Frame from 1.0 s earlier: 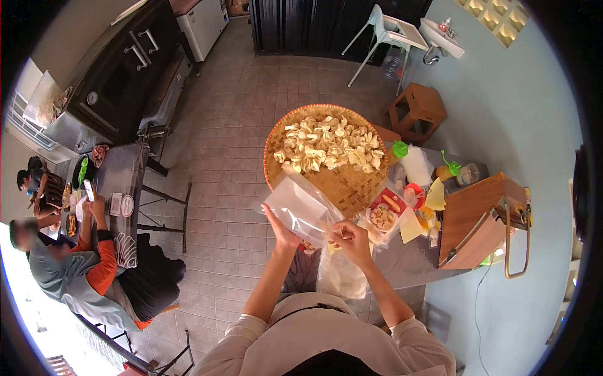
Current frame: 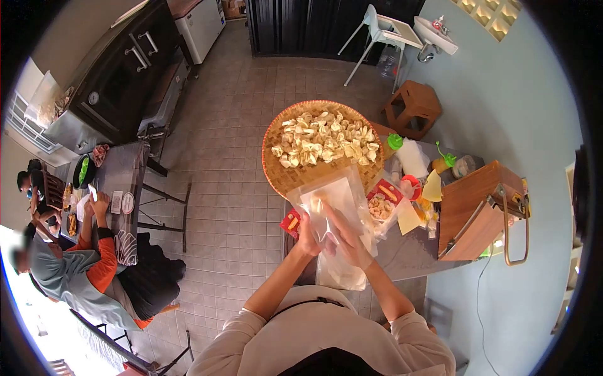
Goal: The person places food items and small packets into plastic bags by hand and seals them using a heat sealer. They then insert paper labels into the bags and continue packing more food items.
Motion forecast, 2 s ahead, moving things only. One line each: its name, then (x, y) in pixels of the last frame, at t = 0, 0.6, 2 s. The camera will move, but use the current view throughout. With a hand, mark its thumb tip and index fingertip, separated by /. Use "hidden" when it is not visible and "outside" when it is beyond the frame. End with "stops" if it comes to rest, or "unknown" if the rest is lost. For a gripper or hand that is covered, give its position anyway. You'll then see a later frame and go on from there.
clear plastic bag: (330, 207) (324, 210) (267, 213)
pale dumpling: (316, 202) (310, 208) (244, 216)
left hand: (290, 212)/(327, 206) (293, 214)/(325, 207) (238, 214)/(256, 202)
right hand: (330, 230)/(327, 203) (325, 230)/(320, 207) (315, 161)/(319, 162)

